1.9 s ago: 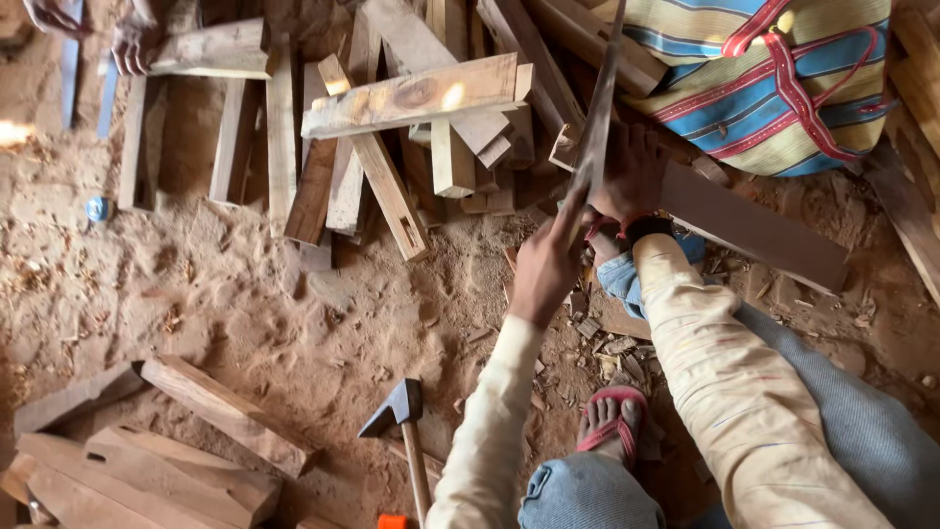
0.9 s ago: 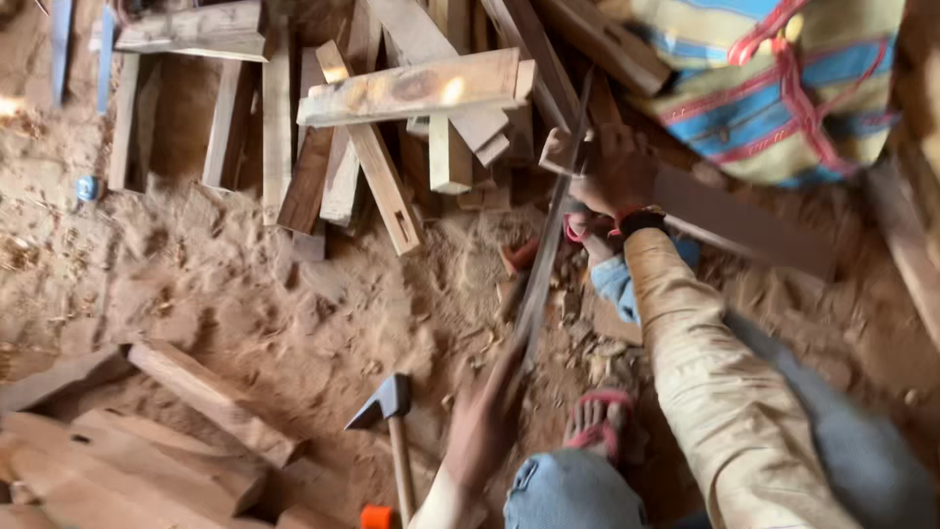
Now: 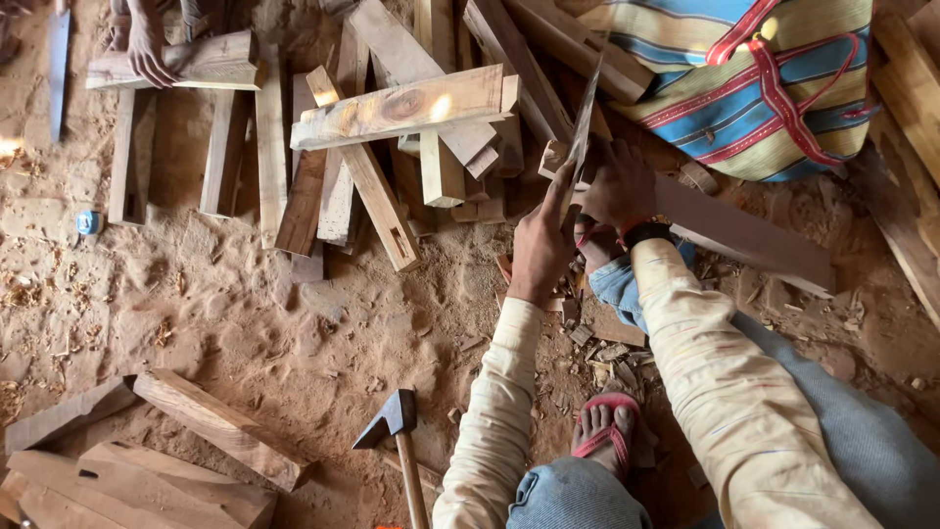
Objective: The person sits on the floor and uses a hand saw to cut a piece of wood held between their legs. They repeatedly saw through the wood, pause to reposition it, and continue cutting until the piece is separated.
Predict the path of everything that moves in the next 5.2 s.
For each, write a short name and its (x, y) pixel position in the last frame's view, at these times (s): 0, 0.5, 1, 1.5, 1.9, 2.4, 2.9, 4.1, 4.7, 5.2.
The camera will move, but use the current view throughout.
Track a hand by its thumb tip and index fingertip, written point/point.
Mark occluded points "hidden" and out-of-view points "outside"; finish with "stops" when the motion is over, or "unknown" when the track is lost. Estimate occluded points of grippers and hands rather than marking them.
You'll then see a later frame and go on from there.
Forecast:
hand saw: (582, 125) (531, 327) (495, 322) (532, 293) (562, 194) (522, 345) (567, 176) (575, 158) (546, 279) (527, 355)
left hand: (578, 210)/(563, 161) (518, 465)/(508, 421) (491, 427)/(473, 381) (520, 399)/(510, 350) (557, 296)/(543, 245) (499, 485)/(493, 442) (549, 275)/(549, 231) (562, 256)/(559, 210) (529, 373)/(534, 331) (512, 502)/(502, 459)
right hand: (576, 182)/(594, 141) (572, 183)/(588, 133) (575, 179)/(600, 133) (571, 184)/(592, 158) (586, 177)/(591, 147) (581, 175)/(589, 144) (579, 181)/(588, 160) (572, 192)/(580, 165) (573, 189)/(587, 157) (575, 185)/(588, 158)

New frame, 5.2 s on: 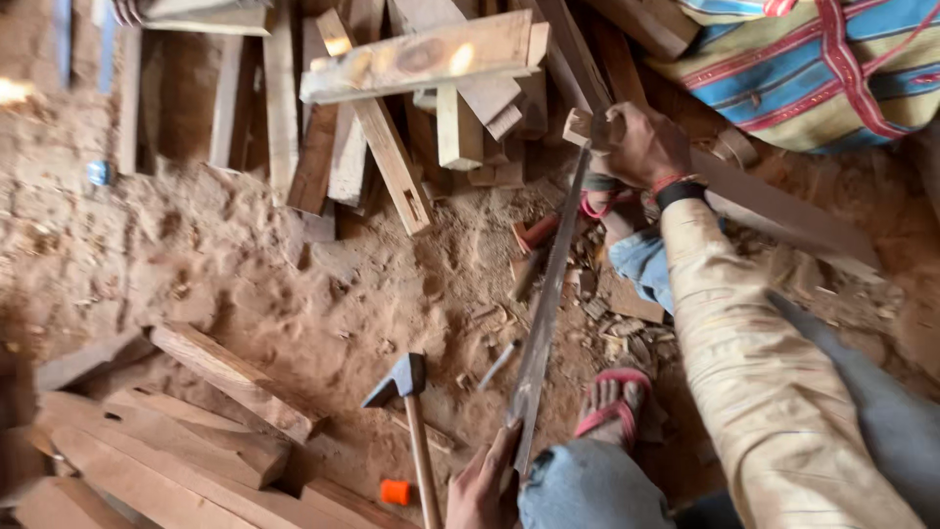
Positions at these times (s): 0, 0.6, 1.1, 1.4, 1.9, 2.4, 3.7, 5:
hand saw: (540, 323) (550, 281) (611, 103) (544, 314) (564, 232) (615, 89) (612, 96) (606, 106)
left hand: (518, 464)/(511, 424) (529, 396)/(529, 361) (586, 210)/(585, 163) (518, 454)/(510, 416) (540, 337)/(544, 294) (590, 180)/(592, 134) (589, 198)/(587, 145) (577, 217)/(586, 158)
right hand: (601, 147)/(618, 117) (603, 157)/(614, 126) (609, 148)/(614, 127) (603, 151)/(620, 124) (601, 163)/(616, 134) (601, 158)/(607, 126) (594, 164)/(607, 129) (595, 166)/(608, 127)

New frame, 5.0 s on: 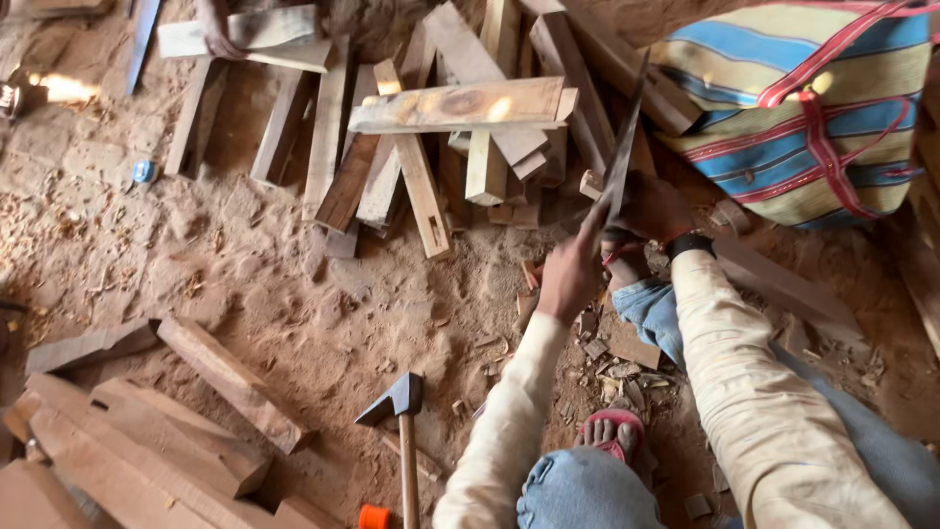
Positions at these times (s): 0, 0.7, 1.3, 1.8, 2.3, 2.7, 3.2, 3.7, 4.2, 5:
hand saw: (620, 162) (624, 162) (617, 165) (575, 268) (523, 343) (517, 365) (515, 348) stops
brown wooden beam with tenon: (730, 260) (737, 258) (724, 262) (724, 261) (737, 264) (767, 234) (830, 183) (590, 99) (450, 76) (450, 76)
left hand: (586, 256)/(599, 204) (592, 254)/(603, 198) (593, 241)/(604, 200) (558, 341)/(570, 306) (505, 420)/(504, 381) (491, 468)/(495, 432) outside/(491, 495) outside outside (587, 437)/(598, 419)
right hand: (604, 217)/(618, 185) (607, 218)/(625, 182) (601, 217)/(616, 181) (604, 216)/(619, 184) (600, 205)/(622, 177) (642, 193)/(655, 135) (736, 153)/(763, 89) (545, 225)/(495, 201) outside outside

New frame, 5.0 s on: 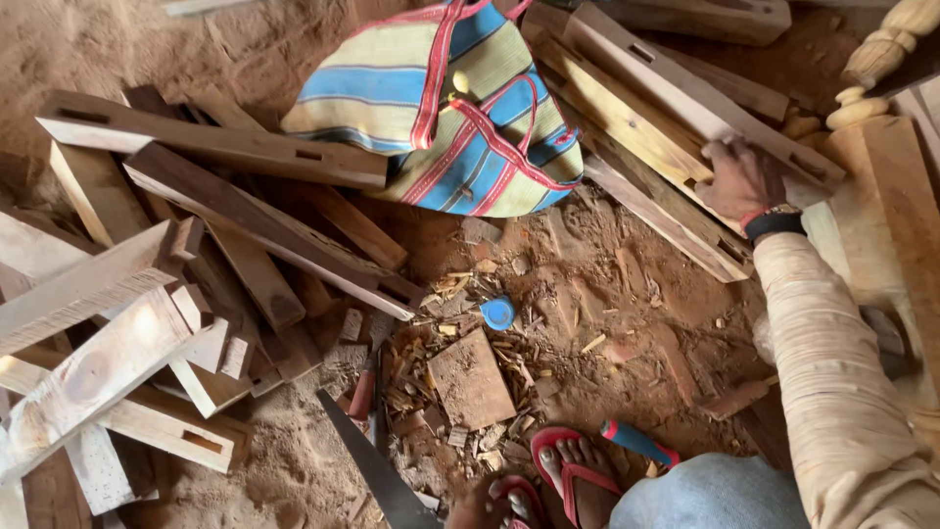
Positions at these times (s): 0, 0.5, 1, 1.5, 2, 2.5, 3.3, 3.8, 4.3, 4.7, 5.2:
striped cloth bag: (448, 115) (448, 115) (395, 121) (429, 106) (429, 106) (429, 106) (421, 105) (437, 112) (425, 113) (444, 102) (428, 112)
thin wooden slat: hidden hidden (502, 63) (515, 115) (531, 179) (551, 259) (495, 331) (495, 350) (487, 348) (458, 348) (414, 339)
left hand: (506, 495)/(503, 468) (502, 472)/(499, 452) (502, 477)/(500, 454) (508, 476)/(502, 455) (509, 481)/(507, 463) (498, 428)/(490, 398) (471, 440)/(455, 423) (486, 491)/(466, 471) (490, 506)/(466, 481) (460, 514)/(448, 479) (350, 454)/(356, 451)
right hand: (698, 184)/(708, 148) (693, 170)/(701, 146) (387, 243)/(357, 214) (538, 184)/(548, 173) (569, 160)/(576, 156) (549, 334)/(569, 338) (522, 235)/(519, 196) (566, 142)/(542, 79) (482, 182)/(480, 163) (498, 126)/(490, 105) (573, 294)/(547, 262)

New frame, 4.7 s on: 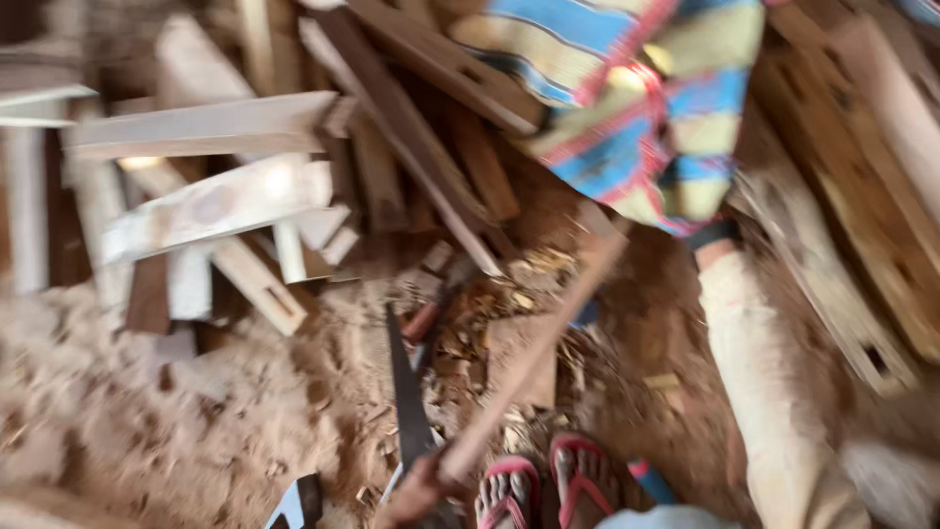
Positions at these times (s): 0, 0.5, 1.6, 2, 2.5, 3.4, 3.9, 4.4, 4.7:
striped cloth bag: (632, 96) (617, 113) stops
thin wooden slat: (536, 350) (490, 308) stops
wooden slat with tenon ends: hidden (676, 278) (598, 373) (573, 343) (525, 333) (500, 309) (553, 370) (638, 343) (663, 335)
pinkish wooden beam with tenon: hidden hidden hidden hidden hidden hidden (784, 149) (878, 121) outside
yellow mortised wooden beam: (852, 198) (852, 198) (852, 198) (852, 198) (873, 213) (762, 331) (761, 322) stops
weathered mortised wooden beam: (815, 264) (815, 264) (815, 264) (815, 264) (815, 264) (805, 284) (812, 316) stops
left hand: (459, 478)/(458, 441) (388, 380)/(392, 378) (553, 494)/(540, 418) (468, 415)/(482, 407) (420, 412)/(414, 377) (423, 399)/(412, 369) (451, 423)/(447, 392) (538, 428)/(532, 394) (546, 433)/(533, 388)
right hand: (671, 140)/(671, 113) (672, 352)/(657, 305) (775, 234)/(859, 193) (795, 212)/(868, 196) (798, 207)/(880, 197) (748, 237)/(777, 217) (773, 193)/(788, 193) outside outside

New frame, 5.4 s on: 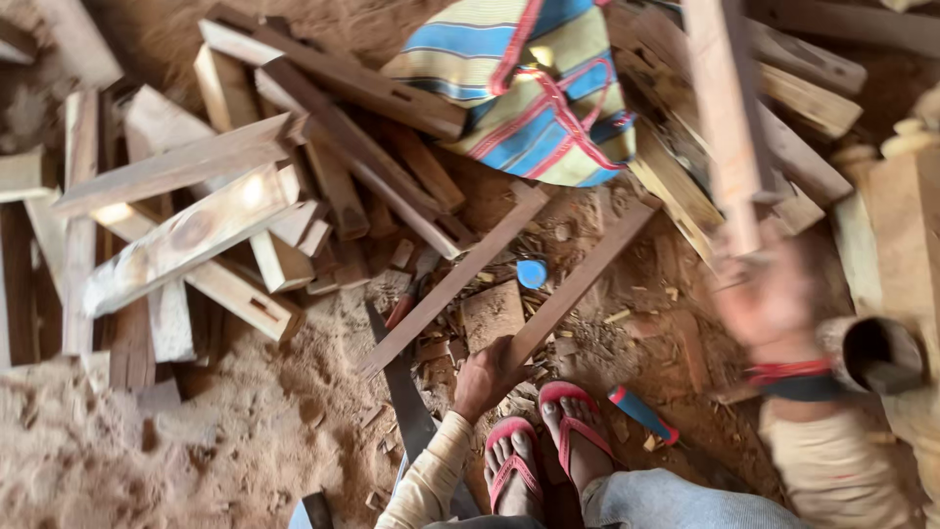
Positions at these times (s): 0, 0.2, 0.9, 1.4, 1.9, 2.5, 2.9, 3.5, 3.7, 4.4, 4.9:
hand saw: (410, 411) (410, 411) (410, 411) (410, 411) (410, 411) (410, 411) (410, 411) (431, 415) (431, 407) outside (452, 403)
thin wooden slat: (455, 282) (455, 282) (455, 282) (455, 282) (461, 285) (455, 253) (461, 267) stops
wooden slat with tenon ends: (582, 282) (547, 296) (539, 290) stops
pinkish wooden beam with tenon: (727, 103) (579, 168) (552, 222) (571, 209) (544, 216) (557, 227) (567, 260) (565, 271) stops
left hand: (528, 370)/(510, 337) (491, 359)/(482, 332) (446, 415)/(441, 403) (416, 385)/(391, 363) (415, 361)/(415, 346) (489, 363)/(484, 355) (480, 387)/(452, 367) (476, 520)/(440, 485) (471, 512)/(438, 470) outside (464, 454)/(437, 427)
right hand: (762, 240)/(746, 214) (575, 308)/(561, 297) (537, 318)/(498, 290) (542, 268)/(494, 261) (513, 231)/(511, 158) (522, 244)/(516, 187) (509, 270)/(488, 226) (450, 278)/(442, 239) (447, 277)/(440, 242) (451, 283)/(453, 254) (456, 282)/(444, 255)

